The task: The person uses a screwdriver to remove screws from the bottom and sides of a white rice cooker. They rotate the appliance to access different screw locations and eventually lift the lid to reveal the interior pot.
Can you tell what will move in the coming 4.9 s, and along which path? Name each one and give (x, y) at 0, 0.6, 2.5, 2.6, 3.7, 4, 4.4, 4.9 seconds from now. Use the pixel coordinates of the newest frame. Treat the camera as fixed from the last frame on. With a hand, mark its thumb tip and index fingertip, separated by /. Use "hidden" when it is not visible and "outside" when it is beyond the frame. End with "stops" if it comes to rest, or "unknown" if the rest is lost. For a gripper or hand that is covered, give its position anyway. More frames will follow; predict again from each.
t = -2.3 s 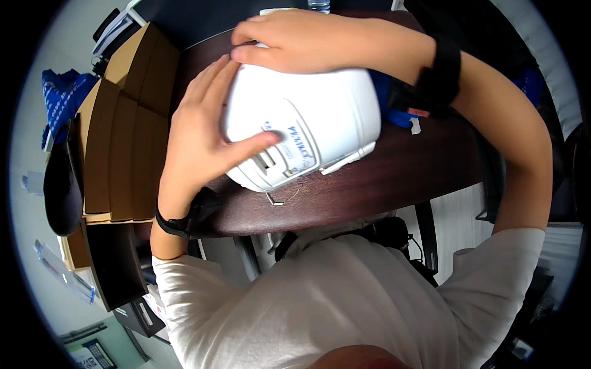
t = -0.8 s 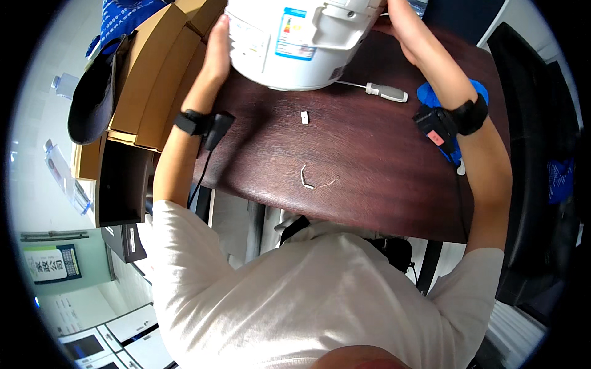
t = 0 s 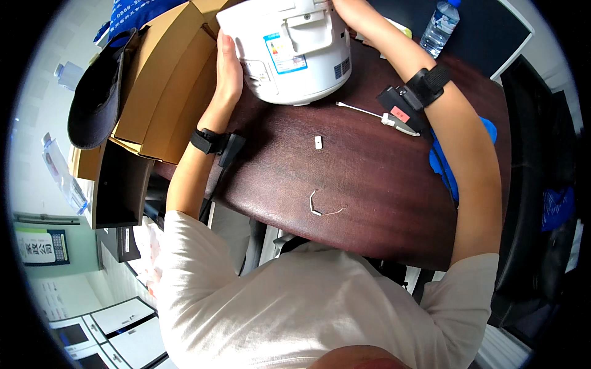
white rice cooker: (291, 48) (295, 45) (343, 51) (343, 51) (301, 55) (299, 54) (291, 56) (277, 66)
grey and white screwdriver: (383, 118) (383, 118) (391, 129) (391, 129) (419, 120) (411, 107) (401, 101) (386, 78)
left hand: (222, 37)/(237, 24) (294, 2)/outside (349, 53)/outside (349, 53)/outside (304, 2)/outside (297, 2)/outside (273, 6)/outside (245, 49)/(208, 38)
right hand: outside (372, 83)/(389, 69) (391, 144)/(397, 148) (391, 144)/(397, 148) (431, 138)/(435, 137) (424, 126)/(428, 127) (413, 119)/(420, 116) (404, 96)/(414, 87)

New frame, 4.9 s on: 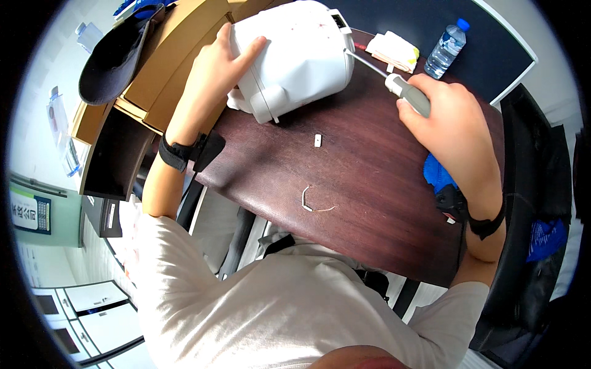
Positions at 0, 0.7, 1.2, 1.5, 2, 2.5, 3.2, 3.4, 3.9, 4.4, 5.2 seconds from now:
white rice cooker: (291, 61) (293, 59) (291, 58) (294, 57) (293, 57) (295, 56) (294, 57) (297, 59) (298, 65) (301, 69) (301, 74)
grey and white screwdriver: (392, 81) (378, 38) (358, 23) (346, 101) (355, 88) (392, 21) (358, 118) (389, 18) outside outside outside
left hand: (266, 39)/(231, 25) (295, 45)/(275, 5) (296, 56)/(267, 9) (291, 56)/(264, 7) (294, 58)/(262, 8) (294, 55)/(263, 8) (291, 55)/(262, 10) (294, 62)/(269, 10) (295, 87)/(285, 13) (297, 97)/(290, 18) (299, 101)/(297, 22)
right hand: (407, 99)/(416, 94) (390, 24)/(403, 22) (365, 9)/(365, 23) (319, 92)/(329, 96) (323, 80)/(339, 85) (446, 12)/(442, 30) (339, 106)/(354, 109) outside/(426, 11) outside outside outside

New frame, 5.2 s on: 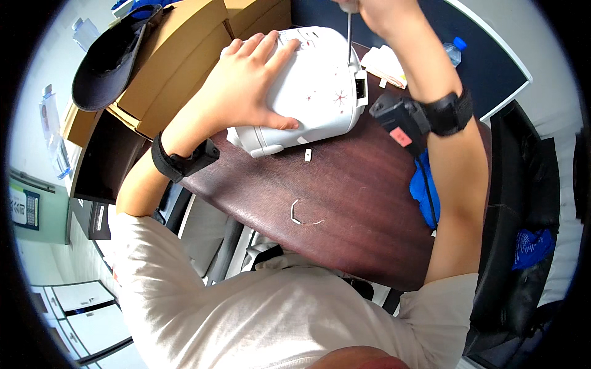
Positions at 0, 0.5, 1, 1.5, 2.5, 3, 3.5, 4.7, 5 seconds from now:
grey and white screwdriver: (350, 7) (400, 32) (377, 18) (376, 11) (381, 3) (342, 32) (337, 50) (328, 41) (329, 38)
left hand: (291, 117)/(295, 37) (298, 118)/(295, 41) (331, 101)/(315, 34) (329, 110)/(326, 39) (335, 156)/(349, 81) (323, 172)/(323, 88) (327, 79)/(327, 53) (337, 71)/(329, 56) (340, 65)/(333, 53)
right hand: outside outside outside outside outside outside outside (256, 10)/(268, 16) (255, 5)/(267, 11)

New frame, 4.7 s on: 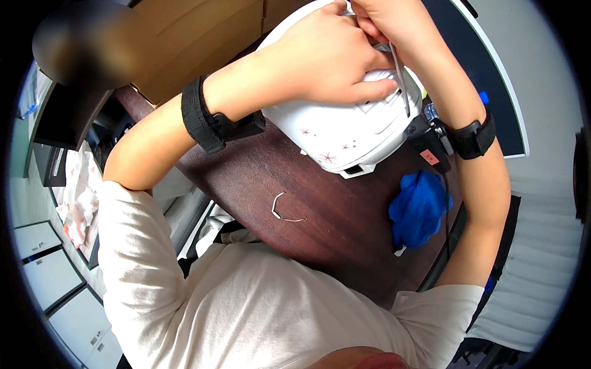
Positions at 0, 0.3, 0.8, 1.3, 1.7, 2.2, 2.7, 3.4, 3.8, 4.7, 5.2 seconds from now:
white rice cooker: (340, 90) (342, 90) (343, 91) (337, 87) (336, 92) (333, 81) (334, 78) (335, 78) (336, 78) (356, 74) (354, 78)
grey and white screwdriver: (395, 54) (396, 51) (408, 51) (483, 67) (500, 86) (464, 86) (469, 94) (469, 94) (476, 88) (497, 107) (473, 90)
left hand: (386, 86)/(378, 63) (393, 83)/(384, 62) (394, 92)/(387, 69) (370, 94)/(393, 65) (334, 116)/(371, 80) (304, 104)/(349, 69) (359, 147)/(383, 89) (364, 147)/(387, 86) (361, 149)/(389, 85) (364, 105)/(386, 78) (345, 112)/(379, 82)
right hand: outside outside outside (514, 26)/(507, 43) (499, 53)/(483, 85) (449, 37)/(435, 121) (467, 46)/(436, 121) (471, 58)/(447, 117) (475, 49)/(450, 113) (488, 73)/(478, 116) (456, 57)/(452, 102)

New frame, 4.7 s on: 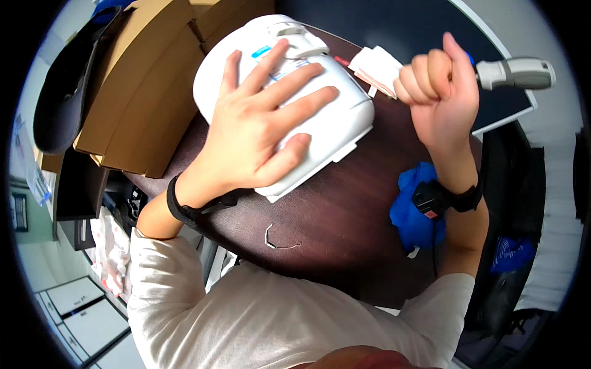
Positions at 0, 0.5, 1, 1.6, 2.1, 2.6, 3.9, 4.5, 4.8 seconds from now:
grey and white screwdriver: (474, 77) (434, 66) (434, 70) (390, 63) (420, 67) (441, 80) (415, 70) (418, 87) (413, 91)
left hand: (300, 136)/(325, 92) (283, 149)/(314, 102) (283, 137)/(315, 97) (304, 128)/(327, 96) (317, 128)/(338, 92) (293, 157)/(317, 97) (296, 154)/(312, 79) (291, 149)/(308, 89) unknown
right hand: (448, 36)/(451, 96) (397, 32)/(411, 92) (388, 38)/(410, 98) (326, 32)/(361, 115) (373, 35)/(398, 100) (413, 49)/(419, 98) (385, 36)/(385, 91) (389, 58)/(388, 100) (386, 64)/(385, 104)

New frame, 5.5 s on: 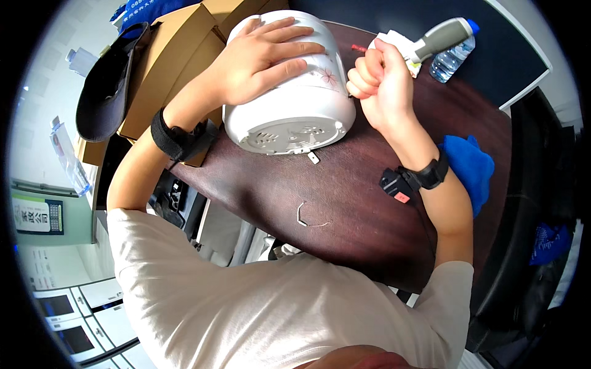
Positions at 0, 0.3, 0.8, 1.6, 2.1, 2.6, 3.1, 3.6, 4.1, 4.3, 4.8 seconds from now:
white rice cooker: (289, 83) (292, 85) (295, 83) (287, 85) (274, 87) (258, 91) (259, 94) (285, 84) (286, 86) (291, 83) (304, 77)
grey and white screwdriver: (410, 55) (416, 79) (420, 89) (381, 56) (403, 58) (383, 83) (382, 92) (394, 99) (422, 98) (428, 113) (416, 139)
left hand: (299, 63)/(317, 47) (302, 60)/(321, 49) (308, 58)/(327, 49) (286, 60)/(308, 49) (254, 58)/(272, 42) (264, 137)/(252, 57) (273, 123)/(254, 54) (327, 67)/(313, 35) (322, 94)/(324, 48) (314, 85)/(321, 49) (309, 73)/(319, 49)
right hand: (379, 40)/(387, 78) (386, 54)/(392, 93) (392, 63)/(395, 99) (363, 45)/(364, 67) (381, 36)/(378, 68) (370, 80)/(382, 106) (372, 93)/(383, 114) (392, 97)/(390, 109) (432, 88)/(416, 118) (419, 94)/(397, 114) (398, 128)/(395, 129)

